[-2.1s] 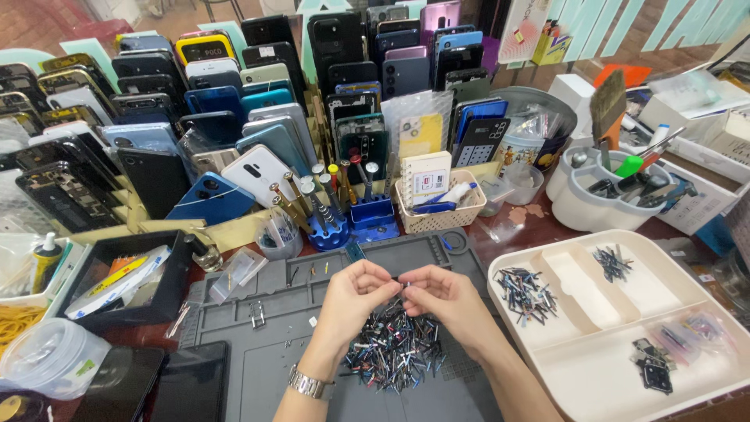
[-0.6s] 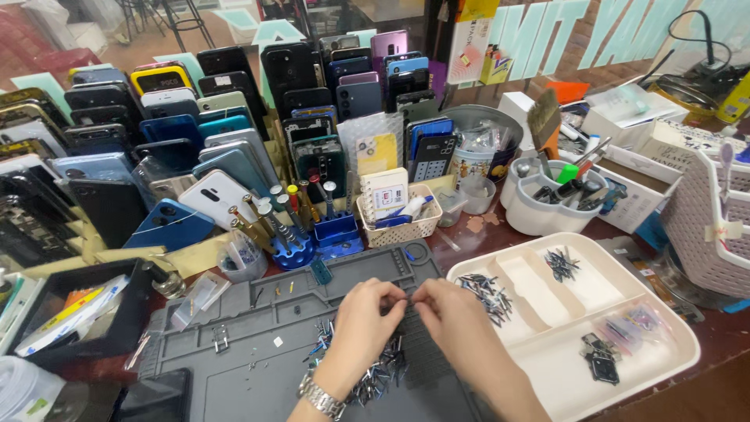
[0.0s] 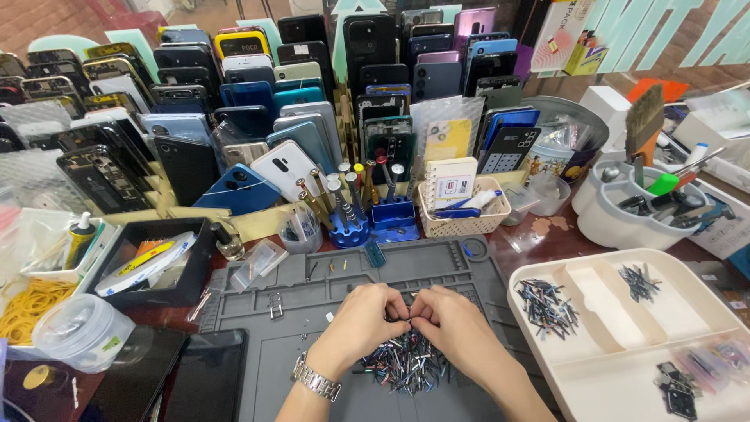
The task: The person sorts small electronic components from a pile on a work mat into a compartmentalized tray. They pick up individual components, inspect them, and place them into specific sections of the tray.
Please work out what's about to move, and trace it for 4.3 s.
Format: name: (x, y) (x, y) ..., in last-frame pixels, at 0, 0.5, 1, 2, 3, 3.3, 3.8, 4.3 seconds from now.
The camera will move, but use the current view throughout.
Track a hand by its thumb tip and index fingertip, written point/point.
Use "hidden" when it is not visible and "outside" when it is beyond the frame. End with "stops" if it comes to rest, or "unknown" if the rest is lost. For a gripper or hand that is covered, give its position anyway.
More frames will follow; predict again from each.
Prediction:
small phone side button: (409, 319) (409, 308) (410, 300) (412, 295) (548, 286) hidden hidden hidden
left hand: (407, 329)/(398, 316) (402, 311)/(399, 308) (406, 302)/(409, 304) (410, 286)/(399, 285) (491, 285)/(491, 282) (410, 304)/(405, 294) (404, 335)/(399, 317) (404, 319)/(402, 313)
right hand: (416, 326)/(421, 317) (420, 316)/(423, 309) (415, 304)/(411, 299) (416, 300)/(418, 303) (552, 290)/(556, 283) (433, 329)/(433, 312) (415, 335)/(420, 320) (417, 320)/(421, 314)

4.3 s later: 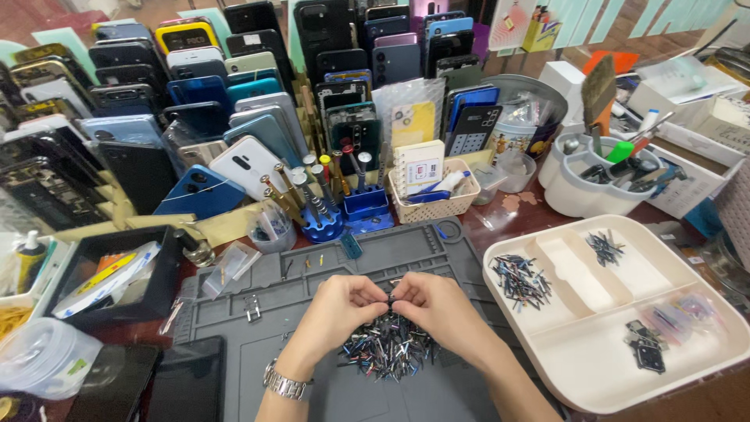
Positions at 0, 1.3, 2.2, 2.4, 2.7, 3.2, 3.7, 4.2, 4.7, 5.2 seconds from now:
small phone side button: (390, 301) (385, 287) (392, 283) (393, 281) (478, 270) (537, 279) hidden hidden hidden hidden
small bunch of phone side buttons: hidden hidden hidden hidden hidden hidden hidden hidden (359, 311) (387, 288)
left hand: (384, 309)/(382, 303) (379, 282)/(381, 288) (382, 284)/(385, 288) (390, 283)/(392, 285) (471, 273)/(475, 274) (536, 284)/(526, 282) (429, 267)/(421, 252) (351, 311)/(347, 301) (347, 309)/(343, 300) (372, 272)/(395, 280)
right hand: (397, 308)/(400, 302) (396, 289)/(388, 283) (401, 285)/(397, 277) (399, 288)/(396, 277) (487, 279)/(487, 269) (542, 288)/(540, 282) (460, 300)/(458, 278) (378, 322)/(379, 300) (372, 325)/(377, 304) (393, 292)/(393, 289)

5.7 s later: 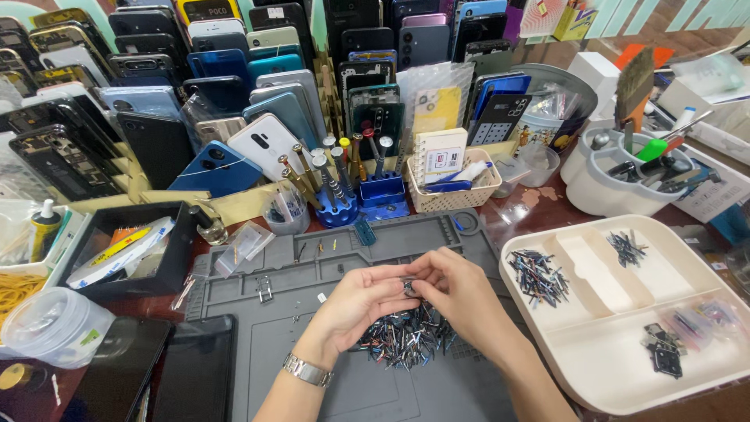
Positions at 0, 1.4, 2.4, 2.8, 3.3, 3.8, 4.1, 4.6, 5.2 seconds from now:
small bunch of phone side buttons: (409, 286) (528, 266) (545, 262) (560, 262) hidden hidden hidden hidden hidden
small dark phone side button: hidden hidden hidden hidden hidden (394, 289) (394, 279) (397, 268) (399, 269)
left hand: (399, 283)/(416, 270) (478, 280)/(487, 280) (538, 265)/(544, 249) (561, 263)/(555, 238) (435, 250)/(436, 242) (389, 290)/(388, 285) (389, 282)/(387, 278) (389, 271)/(390, 271) (390, 264)/(395, 264)
right hand: (416, 286)/(415, 275) (532, 268)/(535, 269) (558, 277)/(560, 270) (556, 271)/(566, 269) (489, 281)/(485, 266) (417, 319)/(414, 309) (407, 348)/(390, 331) (403, 317)/(405, 310) (409, 277)/(401, 265)

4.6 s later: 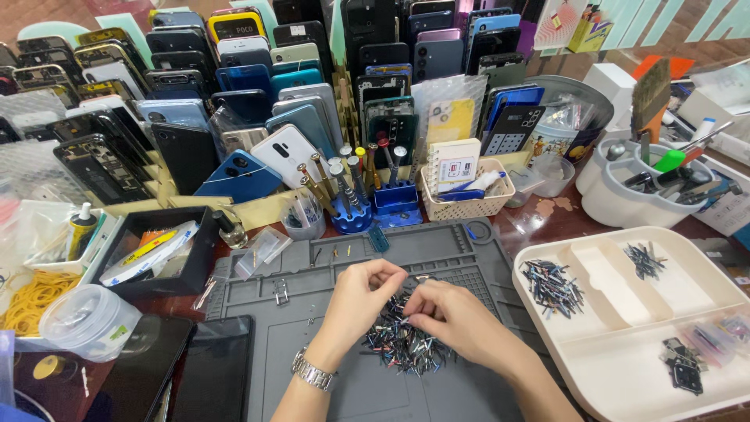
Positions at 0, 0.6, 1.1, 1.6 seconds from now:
right hand: (413, 323)/(415, 315) (419, 283)/(411, 271) (425, 277)/(425, 271) (432, 274)/(428, 271)

